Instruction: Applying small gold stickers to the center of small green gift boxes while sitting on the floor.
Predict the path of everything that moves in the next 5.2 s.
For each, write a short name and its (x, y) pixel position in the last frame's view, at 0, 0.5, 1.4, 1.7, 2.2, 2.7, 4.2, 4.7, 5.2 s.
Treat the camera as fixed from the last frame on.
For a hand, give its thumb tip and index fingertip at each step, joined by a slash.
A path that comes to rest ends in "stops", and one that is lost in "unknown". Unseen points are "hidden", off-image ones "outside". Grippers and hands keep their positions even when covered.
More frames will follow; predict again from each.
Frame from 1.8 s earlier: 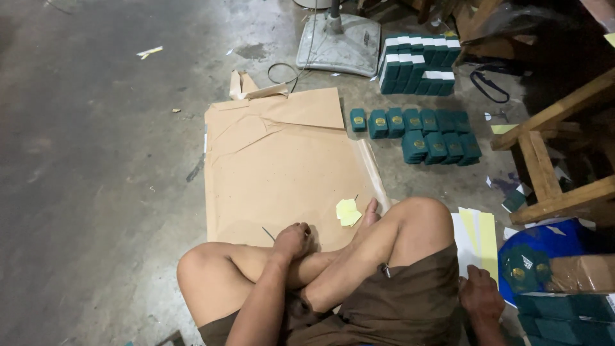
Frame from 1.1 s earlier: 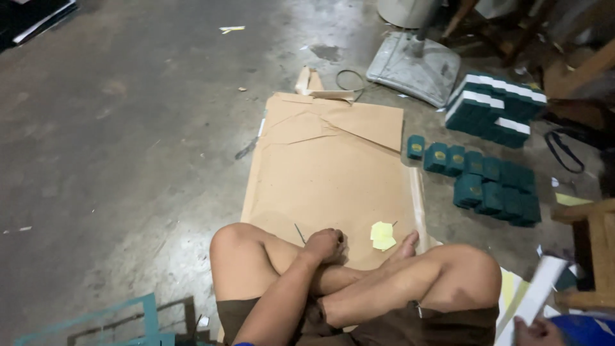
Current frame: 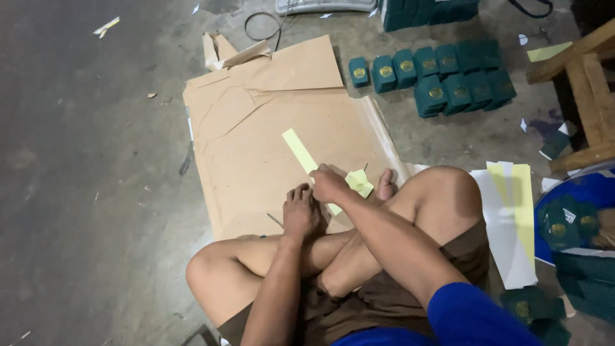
stack of green cards with gold emblem: (430, 96) (430, 96) (430, 96) (428, 87) (425, 89) (416, 96) hidden hidden hidden
left hand: (313, 200)/(309, 184) (311, 190)/(304, 179) (399, 112)/(397, 111) (413, 95)/(412, 103) (409, 103)/(406, 111) (400, 115)/(403, 121) (320, 224)/(314, 217) (319, 206)/(317, 202) (322, 223)/(287, 202)
right hand: (314, 184)/(310, 172) (420, 65)/(419, 59) (417, 128)/(430, 106) (416, 126)/(424, 105) (421, 99)/(414, 111) (410, 109)/(410, 114) unknown

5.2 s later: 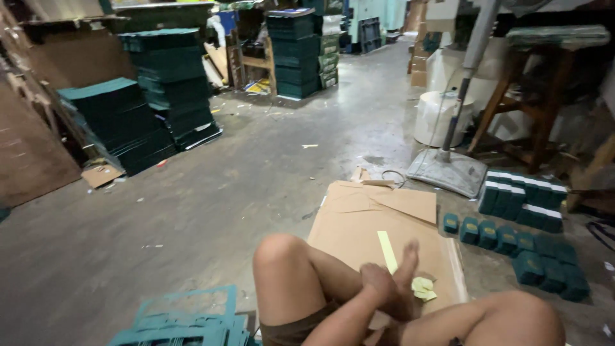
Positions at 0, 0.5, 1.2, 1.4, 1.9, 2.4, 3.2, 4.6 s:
stack of green cards with gold emblem: hidden hidden (521, 295) (507, 298) (478, 297) (455, 301) (430, 299) (431, 289)
left hand: (406, 309)/(384, 279) (361, 284)/(349, 274) (426, 328)/(413, 293) (413, 344)/(410, 302) (412, 337)/(404, 298) outside/(404, 311) (428, 307)/(432, 277) (433, 312)/(428, 281)

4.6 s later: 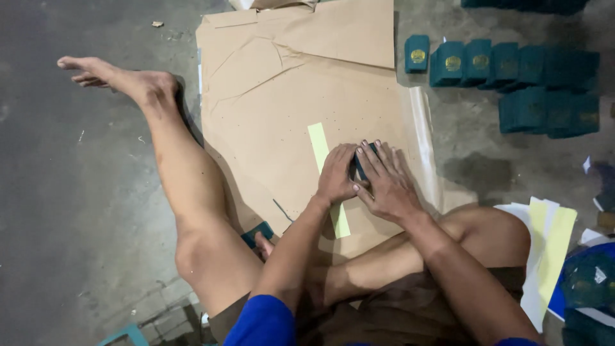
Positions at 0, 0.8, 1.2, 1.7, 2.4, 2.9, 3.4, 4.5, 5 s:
long yellow adhesive paper strip: (327, 180) (327, 180) (327, 180) (327, 180) (327, 180) (327, 180) (320, 204) (329, 193) (329, 193)
stack of green cards with gold emblem: (363, 163) (373, 163) (361, 165) (375, 166) (359, 174) (316, 196) (311, 189) (331, 193) (329, 194)
left hand: (367, 185)/(357, 147) (365, 182)/(362, 147) (364, 178)/(358, 144) (370, 182)/(365, 144) (349, 182)/(338, 168) (312, 196)/(298, 185) (305, 190)/(295, 181) (324, 195)/(309, 190) (312, 190)/(314, 198)
right hand: (358, 187)/(366, 148) (381, 168)/(392, 136) (362, 175)/(370, 140) (380, 181)/(372, 146) (367, 177)/(364, 160) (336, 196)/(333, 188) (334, 264)/(334, 234) (347, 189)/(346, 179) (345, 192)/(345, 180)

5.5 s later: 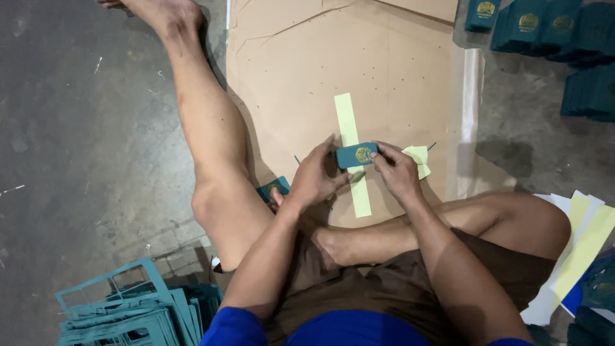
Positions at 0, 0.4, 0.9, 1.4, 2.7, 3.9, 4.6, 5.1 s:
left hand: (348, 172)/(334, 136) (348, 172)/(347, 144) (344, 181)/(335, 169) (352, 188)/(351, 176) (367, 218)/(358, 200) (350, 198)/(345, 188) (353, 181)/(353, 176) (352, 179)/(353, 176)
right hand: (373, 154)/(374, 143) (371, 156)/(372, 144) (385, 180)/(387, 170) (375, 191)/(376, 182) (387, 192)/(384, 187) (363, 201)/(362, 188) (364, 177)/(361, 172) (362, 179)/(360, 173)

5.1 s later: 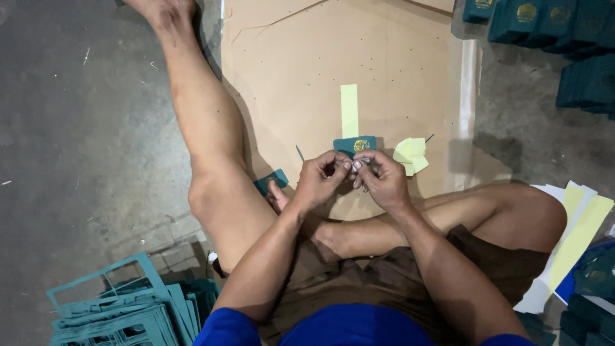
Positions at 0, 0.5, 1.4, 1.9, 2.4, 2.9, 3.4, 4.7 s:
left hand: (348, 164)/(349, 161) (348, 166)/(350, 162) (348, 168)/(348, 165) (352, 169)/(350, 166) (351, 168)/(348, 162) (344, 170)/(344, 170) (356, 182)/(359, 175) (355, 181)/(351, 173)
right hand: (358, 165)/(356, 158) (357, 166)/(356, 160) (354, 175)/(358, 166) (361, 175)/(360, 174) (385, 163)/(384, 155) (365, 182)/(364, 177) (368, 181)/(370, 181) (371, 168)/(366, 156)

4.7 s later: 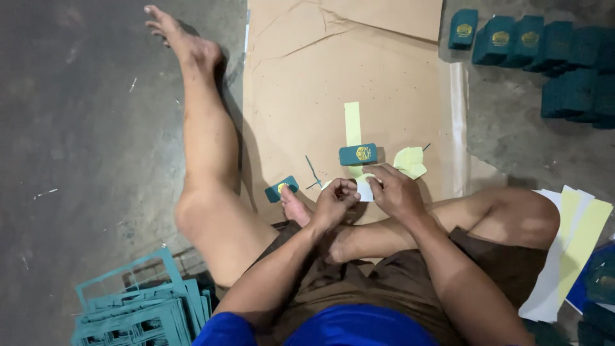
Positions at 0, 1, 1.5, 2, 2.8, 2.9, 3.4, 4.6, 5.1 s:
small piece of yellow backing paper: (365, 179) (348, 191) (363, 182) (376, 175) (377, 164) stops
left hand: (358, 194)/(353, 186) (358, 181)/(358, 191) (360, 181)/(363, 189) (357, 179)/(366, 184) (336, 170)/(332, 152) (337, 172)/(334, 152) (336, 168)/(331, 146) (344, 157)/(344, 147) (343, 153)/(337, 147)
right hand: (370, 180)/(365, 168) (357, 194)/(361, 185) (359, 189)/(361, 189) (389, 172)/(387, 170) (384, 166)/(382, 144) (382, 168)/(380, 146) (383, 170)/(382, 143) (371, 162)/(368, 148) (356, 115)/(351, 88)

